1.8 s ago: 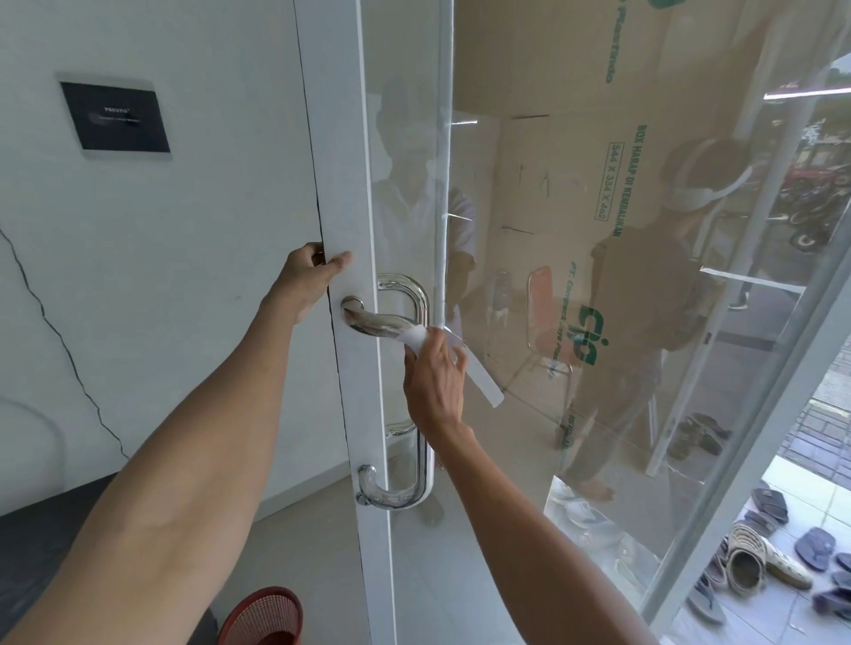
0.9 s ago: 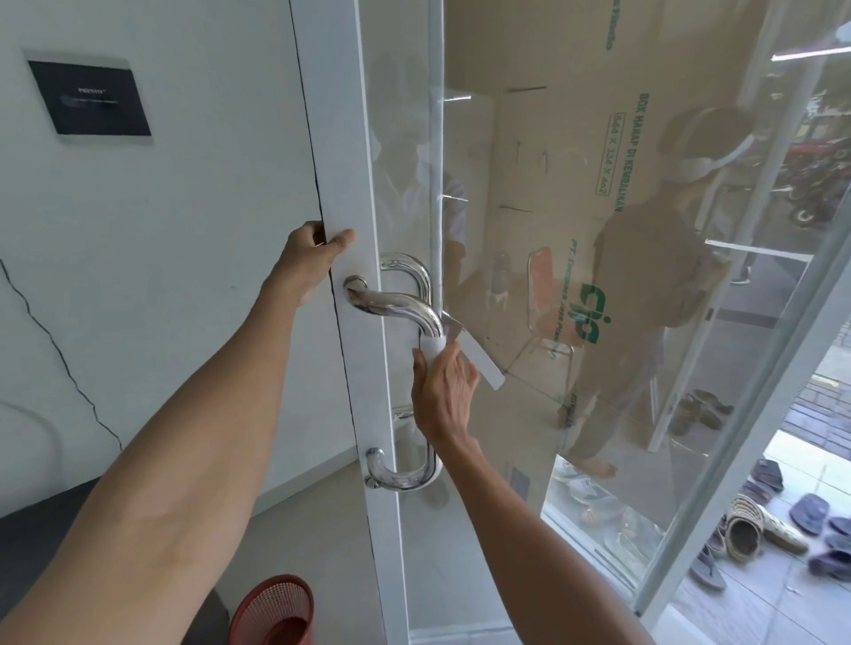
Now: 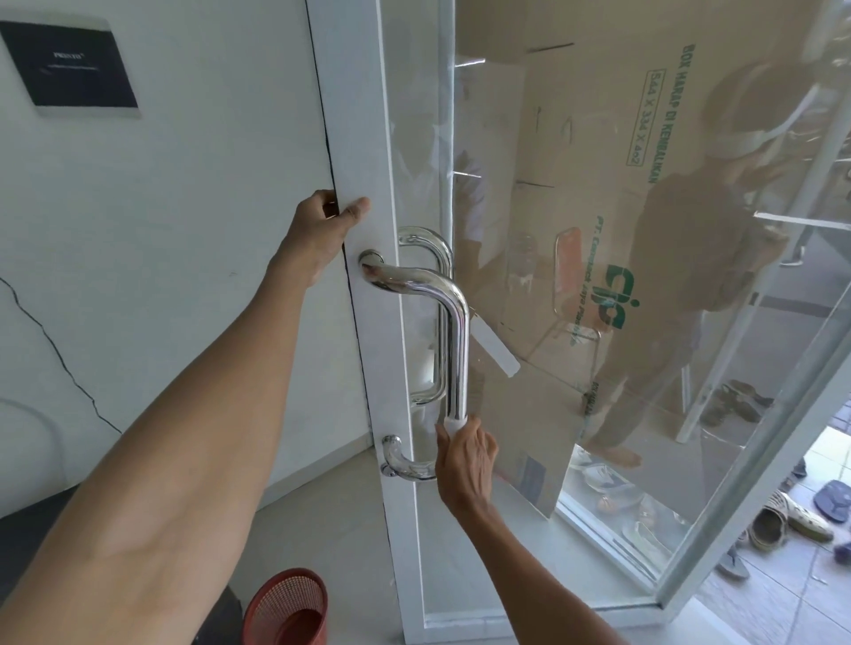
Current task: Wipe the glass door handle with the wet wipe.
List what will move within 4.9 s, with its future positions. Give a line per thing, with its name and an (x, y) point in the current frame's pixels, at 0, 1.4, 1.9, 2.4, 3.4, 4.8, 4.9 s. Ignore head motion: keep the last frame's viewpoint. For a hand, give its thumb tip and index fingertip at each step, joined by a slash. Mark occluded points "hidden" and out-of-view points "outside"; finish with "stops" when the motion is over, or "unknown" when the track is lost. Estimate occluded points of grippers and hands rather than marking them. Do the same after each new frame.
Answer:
white wet wipe: (455, 424) (451, 436) (450, 438) (446, 454) hidden hidden hidden
left hand: (368, 198)/(357, 201) (356, 262)/(359, 291) (359, 288)/(366, 316) (362, 299)/(372, 317) (360, 300)/(373, 316) (362, 299)/(372, 307) (361, 298)/(371, 307)
right hand: (442, 425)/(455, 432) (441, 434)/(450, 439) (438, 433)/(448, 439) (430, 449)/(432, 454) (361, 493)/(403, 443) (403, 463)/(393, 444) (406, 480)/(398, 458)

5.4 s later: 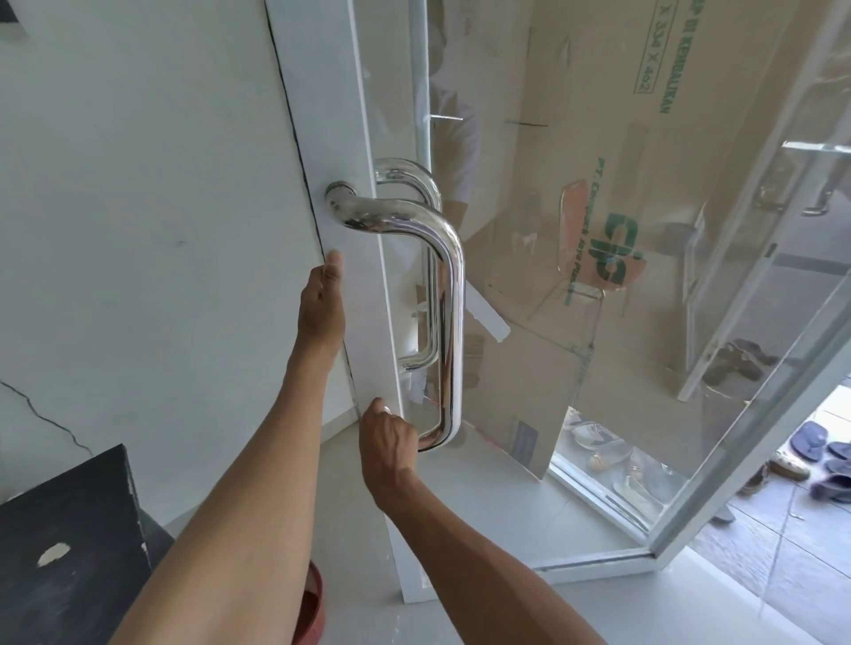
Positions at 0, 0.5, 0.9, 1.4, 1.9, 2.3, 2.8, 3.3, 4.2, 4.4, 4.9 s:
white wet wipe: hidden hidden hidden hidden (381, 416) (443, 423) (416, 510) (450, 455) (467, 410) (457, 444) (466, 378)
left hand: (332, 254)/(348, 263) (329, 257)/(344, 264) (331, 259)/(349, 266) (330, 258)/(340, 265) (331, 256)/(348, 276) (332, 255)/(348, 289) (329, 262)/(347, 289) (329, 264)/(347, 293) (331, 263)/(350, 284) stops
right hand: (386, 426)/(377, 419) (388, 424)/(374, 416) (385, 430)/(367, 429) (381, 432)/(375, 430) (388, 445)/(386, 445) (450, 448)/(446, 434) (421, 500)/(408, 507) (490, 461)/(440, 451) (458, 450)/(475, 402) (450, 468)/(464, 432) (448, 398)/(470, 367)

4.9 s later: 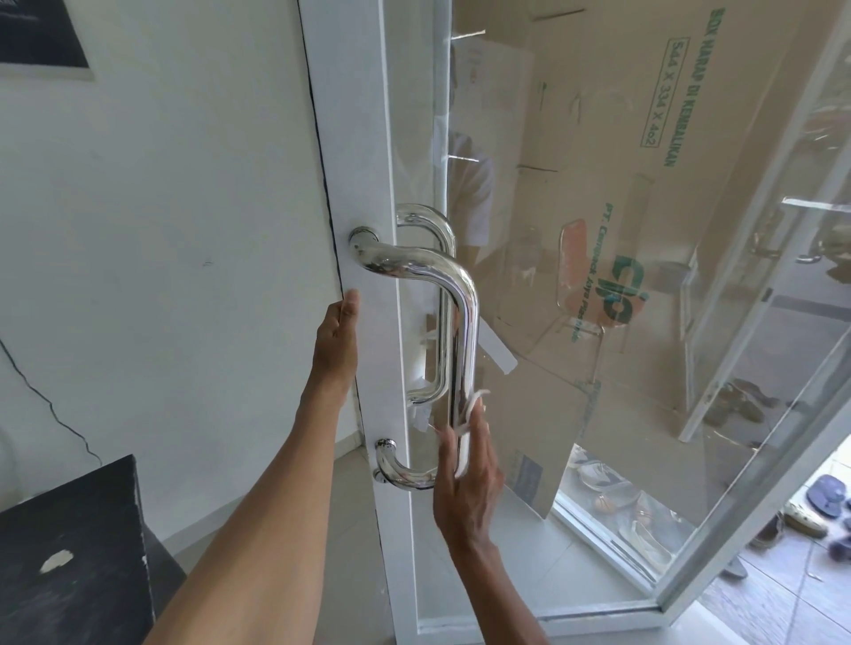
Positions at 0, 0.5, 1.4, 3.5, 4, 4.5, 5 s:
white wet wipe: (471, 408) (466, 413) (463, 421) hidden hidden hidden (351, 213)
right hand: (453, 427)/(475, 398) (448, 412)/(467, 401) (439, 419)/(459, 414) (349, 258)/(319, 239) (363, 266)/(350, 250) (365, 248)/(359, 263) (372, 265)/(346, 269)

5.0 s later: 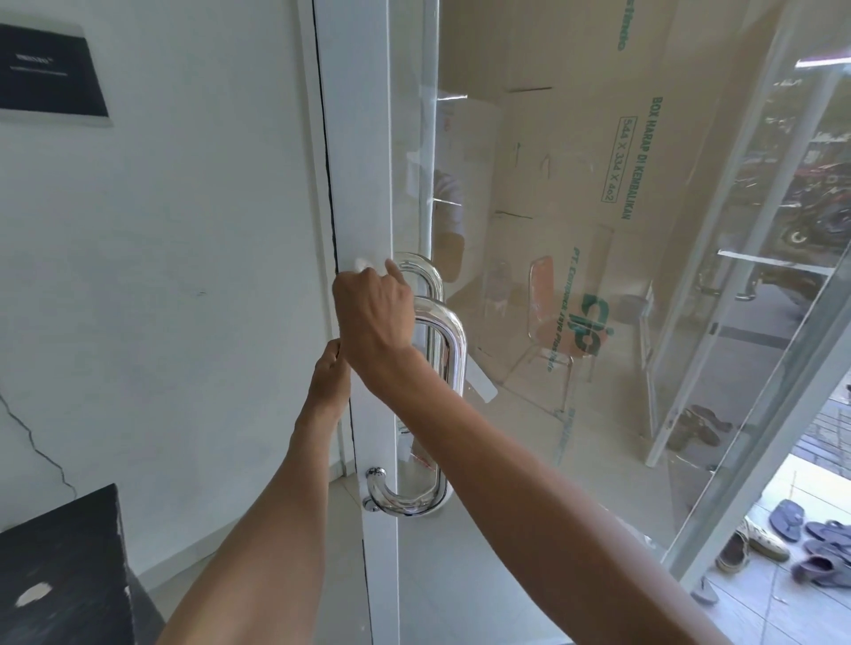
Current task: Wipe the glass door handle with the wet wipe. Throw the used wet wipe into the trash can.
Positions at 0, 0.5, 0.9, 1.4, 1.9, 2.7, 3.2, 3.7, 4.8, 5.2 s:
white wet wipe: (362, 266) (444, 310) (455, 408) (439, 494) (399, 510) (407, 505) (449, 466) (457, 344) (193, 313) (143, 430)
left hand: (352, 340)/(357, 340) (352, 325)/(358, 343) (355, 323)/(359, 338) (353, 323)/(358, 336) (353, 324)/(358, 334) (354, 322)/(360, 338) (354, 322)/(360, 338) (355, 320)/(361, 338) (176, 394)/(178, 384) (115, 446)/(116, 425)
right hand: (376, 307)/(357, 311) (430, 326)/(447, 313) (431, 411)/(457, 415) (426, 489)/(431, 511) (402, 505)/(396, 501) (399, 508)/(399, 507) (436, 478)/(443, 462) (438, 358)/(444, 340) (188, 317)/(192, 313) (136, 425)/(144, 417)

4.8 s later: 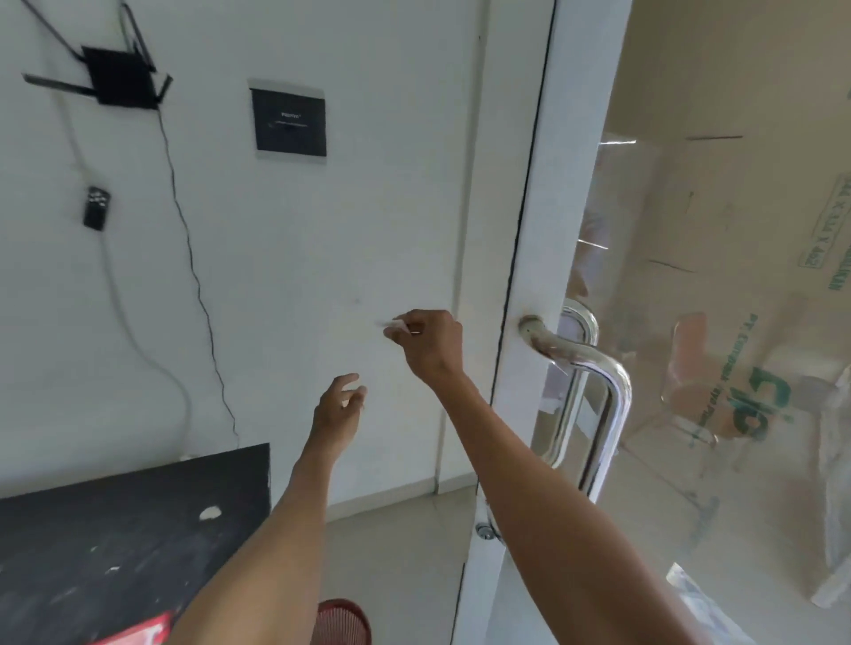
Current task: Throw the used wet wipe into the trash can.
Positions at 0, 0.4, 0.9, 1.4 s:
white wet wipe: (395, 326) (330, 409) (336, 539) (334, 644)
left hand: (363, 387)/(361, 379) (313, 417)/(315, 400) (331, 547)/(333, 541) (328, 639)/(327, 633)
right hand: (391, 329)/(393, 325) (327, 404)/(332, 399) (327, 535)/(328, 526) (330, 644)/(329, 638)

